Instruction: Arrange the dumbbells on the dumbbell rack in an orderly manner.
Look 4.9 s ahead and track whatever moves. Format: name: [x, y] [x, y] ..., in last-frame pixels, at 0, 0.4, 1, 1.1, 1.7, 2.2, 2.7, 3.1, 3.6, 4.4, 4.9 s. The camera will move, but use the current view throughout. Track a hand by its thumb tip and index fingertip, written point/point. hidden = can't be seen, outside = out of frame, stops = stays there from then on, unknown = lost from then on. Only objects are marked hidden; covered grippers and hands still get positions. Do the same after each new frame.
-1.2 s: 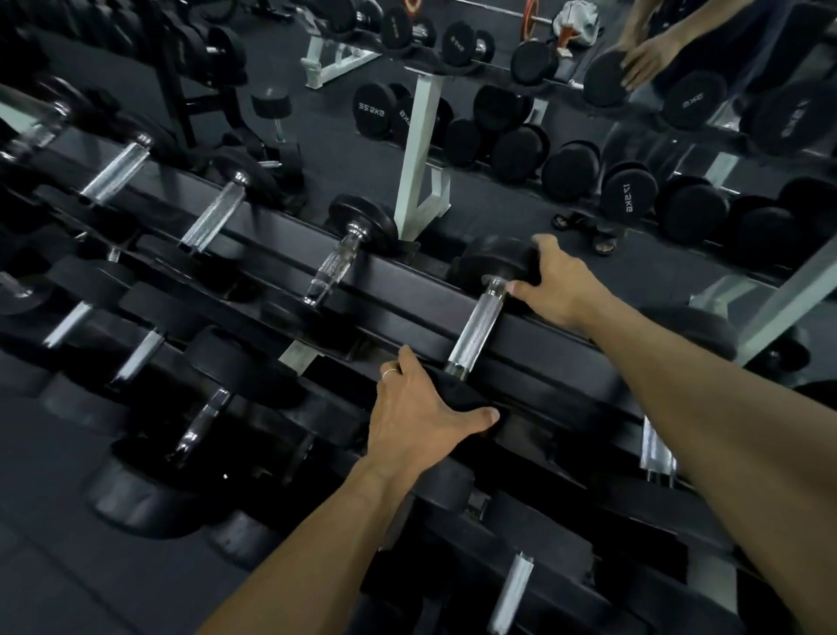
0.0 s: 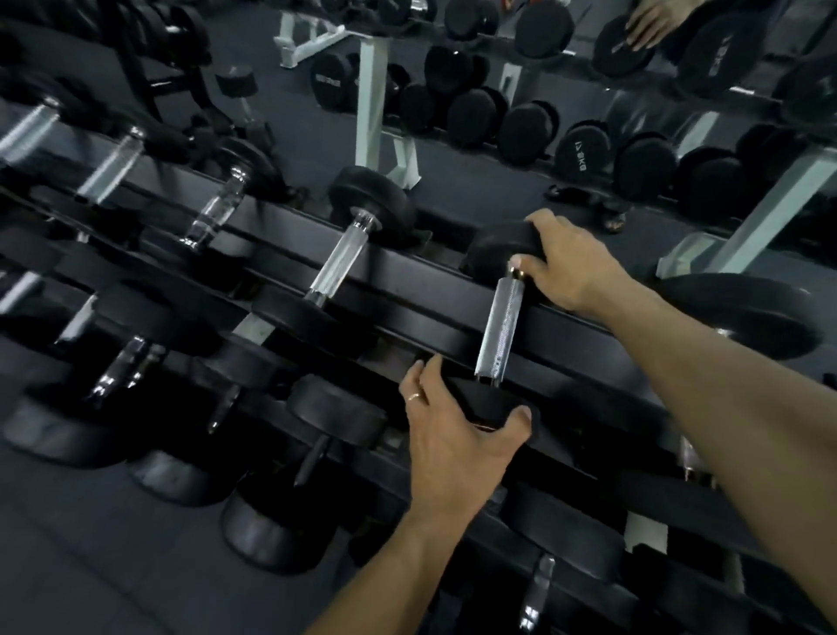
large black 7.5 kg dumbbell: [704, 416] [704, 416] [704, 416] [704, 416] [704, 416] [727, 411] [715, 407] stops
left hand: [536, 416]/[445, 351] [535, 423]/[452, 348] [524, 422]/[436, 340] [525, 419]/[434, 339] [750, 504]/[629, 401] outside/[687, 440] [819, 540]/[654, 418] outside/[769, 438] outside outside outside
right hand: [514, 259]/[526, 229] [513, 255]/[529, 225] [518, 261]/[530, 214] [526, 282]/[538, 206] [732, 331]/[780, 261] [754, 335]/[770, 297] [747, 330]/[773, 290] outside outside outside outside

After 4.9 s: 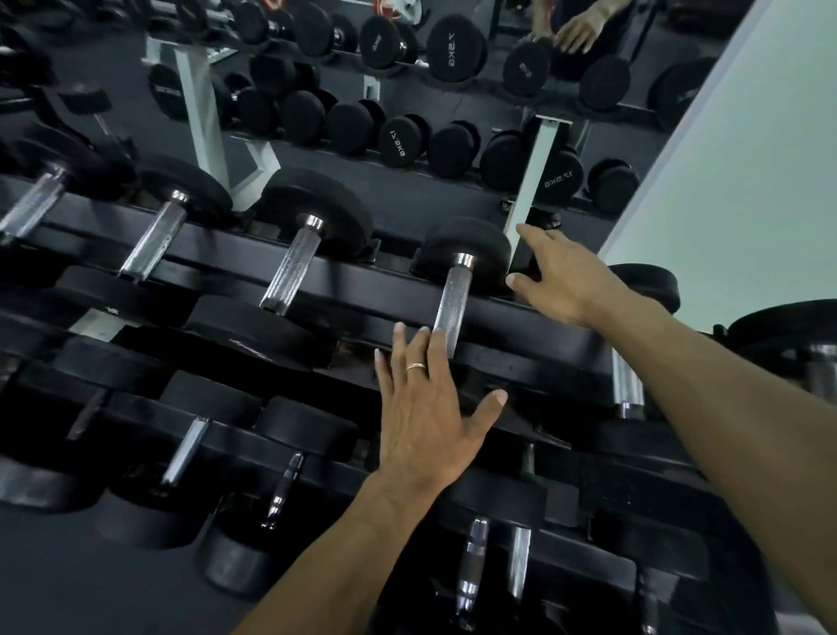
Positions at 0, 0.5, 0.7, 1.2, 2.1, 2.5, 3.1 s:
large black dumbbell with chrome handle: [823, 393] [823, 393] [823, 393] [823, 393] [823, 393] [811, 409] [836, 415]
left hand: [506, 387]/[433, 319] [710, 458]/[590, 380] [731, 446]/[594, 382] [702, 444]/[592, 376] [815, 436]/[715, 358] outside/[798, 413] outside
right hand: [508, 276]/[520, 220] [659, 298]/[672, 251] [638, 311]/[642, 251] [634, 304]/[640, 279] [802, 303]/[805, 260] outside outside

